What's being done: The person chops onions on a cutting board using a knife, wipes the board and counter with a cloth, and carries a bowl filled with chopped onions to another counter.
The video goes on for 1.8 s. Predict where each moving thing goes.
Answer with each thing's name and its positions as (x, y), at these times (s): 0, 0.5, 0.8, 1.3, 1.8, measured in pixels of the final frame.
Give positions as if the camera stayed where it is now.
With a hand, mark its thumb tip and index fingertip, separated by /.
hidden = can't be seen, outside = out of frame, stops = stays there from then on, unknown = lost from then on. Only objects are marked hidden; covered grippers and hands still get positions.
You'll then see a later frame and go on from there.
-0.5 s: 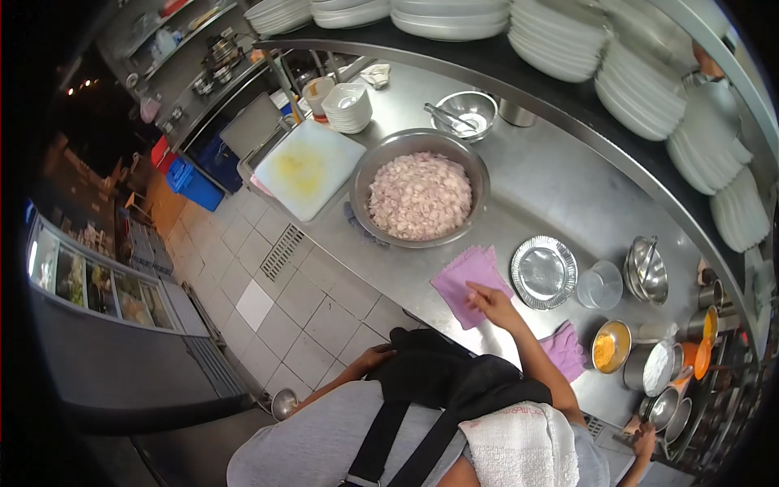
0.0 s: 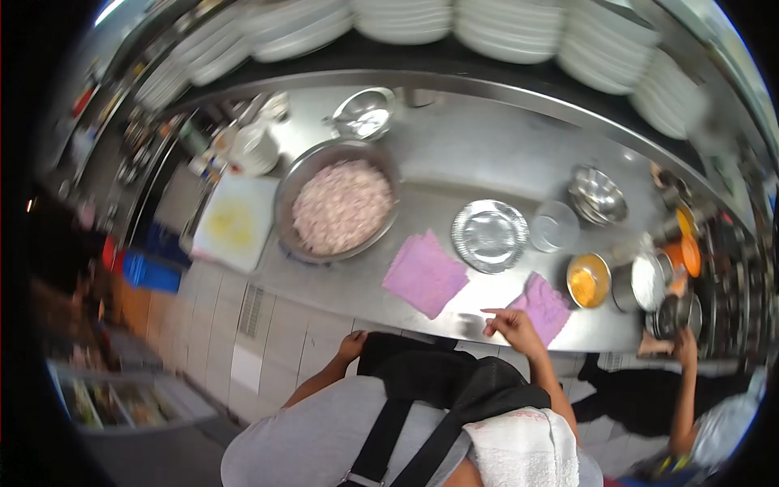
left hand: (370, 331)/(366, 330) (331, 331)/(329, 327) (304, 334)/(302, 333) (290, 340)/(291, 339) (287, 356)/(288, 353)
right hand: (488, 322)/(479, 311) outside outside outside/(151, 466) outside/(162, 474)

